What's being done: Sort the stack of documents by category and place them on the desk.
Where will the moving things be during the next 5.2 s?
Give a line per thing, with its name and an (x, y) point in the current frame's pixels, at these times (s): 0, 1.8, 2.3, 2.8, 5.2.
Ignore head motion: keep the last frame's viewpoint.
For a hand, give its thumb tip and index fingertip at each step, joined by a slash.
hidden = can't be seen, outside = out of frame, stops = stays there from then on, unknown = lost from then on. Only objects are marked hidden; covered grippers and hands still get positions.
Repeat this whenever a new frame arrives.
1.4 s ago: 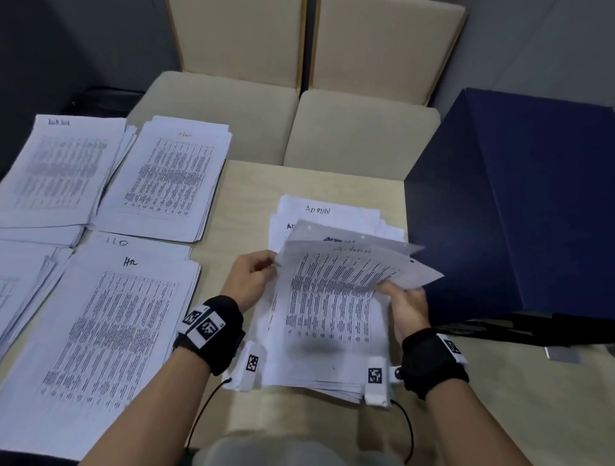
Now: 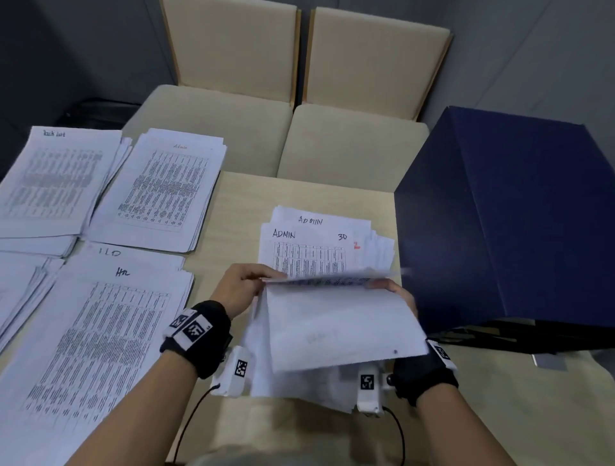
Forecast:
left hand: (257, 288)/(280, 279) (272, 282)/(280, 278) (267, 280)/(262, 276) (243, 266)/(250, 268) (253, 261)/(257, 262)

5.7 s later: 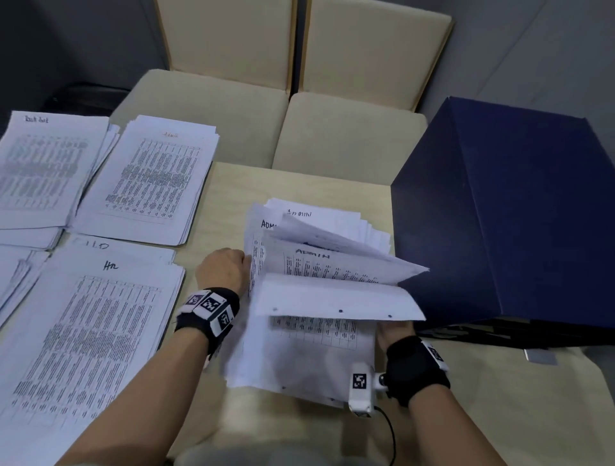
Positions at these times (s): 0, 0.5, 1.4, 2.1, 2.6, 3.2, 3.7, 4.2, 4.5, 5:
bunch of printed sheets marked Admin: (327, 307) (327, 297) (316, 306) (315, 228) (324, 206) (197, 176) (157, 171) (145, 175) stops
left hand: (248, 251)/(240, 266) (269, 250)/(246, 256) (283, 294)/(263, 268) (289, 209)/(265, 198) (285, 241)/(272, 233) (146, 221)/(154, 219) (130, 192)/(93, 181) (227, 232)/(218, 238) (259, 275)/(245, 274) (257, 289)/(268, 292)
right hand: (365, 303)/(378, 300) (363, 289)/(366, 289) (363, 293)/(363, 286) (352, 230)/(361, 214) (342, 250)/(341, 251) (322, 262)/(328, 262) (324, 286)/(345, 281) (341, 288)/(358, 285) (344, 294)/(358, 289) (357, 307)/(365, 289)

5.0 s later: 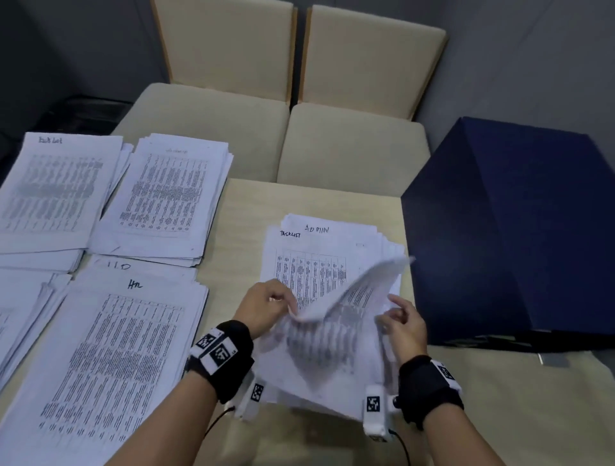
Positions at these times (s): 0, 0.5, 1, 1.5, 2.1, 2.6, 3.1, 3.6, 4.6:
bunch of printed sheets marked Task List: (332, 327) (335, 325) (338, 349) (338, 348) (339, 335) (350, 327) (353, 336) (349, 329) (353, 200)
left hand: (286, 307)/(298, 310) (268, 293)/(269, 296) (272, 292)/(278, 289) (304, 291)/(299, 298) (283, 304)/(271, 294) (275, 280)/(269, 280) (301, 270)/(299, 265) (306, 263)/(305, 261) (319, 225)/(295, 198)
right hand: (380, 319)/(386, 301) (392, 314)/(390, 302) (384, 324)/(391, 314) (382, 331)/(387, 313) (383, 323)/(388, 315) (396, 316)/(404, 309) (404, 328)/(402, 330) (397, 321)/(397, 322) (395, 230)/(417, 219)

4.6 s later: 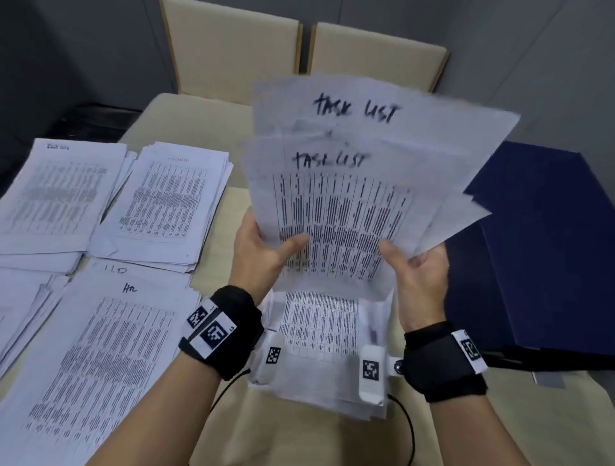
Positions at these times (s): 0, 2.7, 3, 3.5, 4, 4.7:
bunch of printed sheets marked Task List: (346, 211) (50, 195) stops
bunch of printed sheets marked Admin: (322, 331) (322, 331) (322, 331) (316, 303) (338, 315) (325, 326)

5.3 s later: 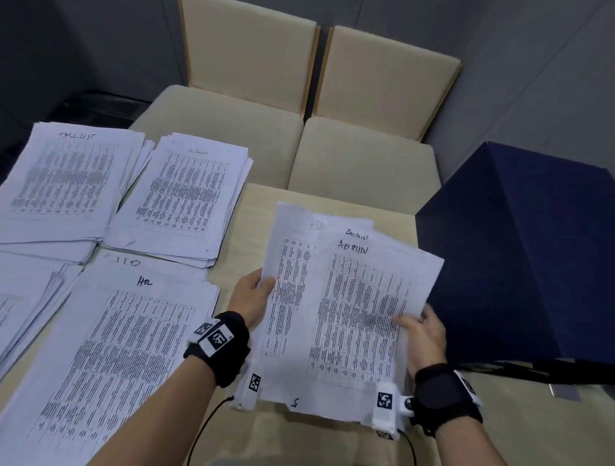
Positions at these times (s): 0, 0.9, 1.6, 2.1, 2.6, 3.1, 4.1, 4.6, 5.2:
bunch of printed sheets marked Admin: (348, 319) (346, 322) (340, 334) (342, 339) (344, 345) (343, 343) (356, 304) (382, 256) (310, 212)
left hand: (273, 277)/(281, 273) (278, 284)/(272, 296) (262, 295)/(281, 285) (269, 288)/(263, 301) (299, 294)/(285, 298) (286, 283)/(277, 296) (317, 287)/(325, 281) (339, 253)/(323, 250) (258, 236)/(261, 243)
right hand: (394, 321)/(402, 299) (394, 322)/(394, 314) (385, 319)/(384, 314) (390, 329)/(388, 320) (399, 323)/(401, 315) (392, 331)/(392, 320) (391, 288)/(392, 284) (381, 282)/(387, 279) (355, 269)/(358, 264)

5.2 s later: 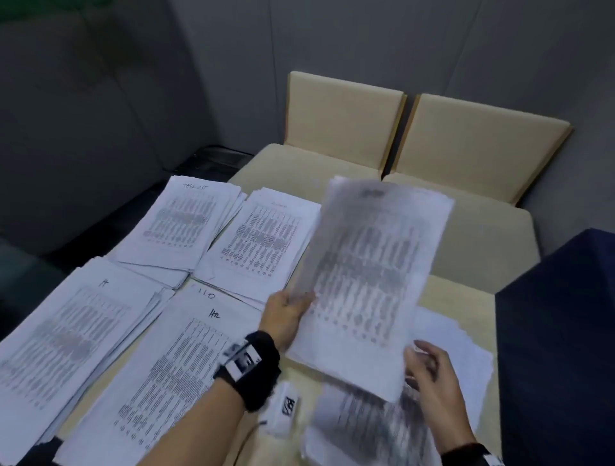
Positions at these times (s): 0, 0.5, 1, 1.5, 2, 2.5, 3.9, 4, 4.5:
bunch of printed sheets marked Admin: (367, 279) (267, 245) stops
bunch of printed sheets marked IT: (380, 418) (380, 418) (380, 418) (413, 428) (399, 404) (404, 397) (412, 418) (412, 420) (409, 410)
left hand: (313, 295)/(315, 302) (236, 255)/(217, 249) (324, 299)/(318, 296) (360, 367)/(340, 356) (329, 353)/(324, 361) (341, 381)/(344, 375) (344, 355)/(341, 339) (349, 355)/(345, 342) (359, 363)/(343, 361)
right hand: (407, 349)/(413, 343) (416, 394)/(446, 401) (429, 399)/(464, 402) (468, 437)/(474, 424) (457, 423)/(456, 413) (454, 410)/(461, 400) (470, 425)/(470, 431) (470, 427)/(475, 435) (464, 417)/(466, 397)

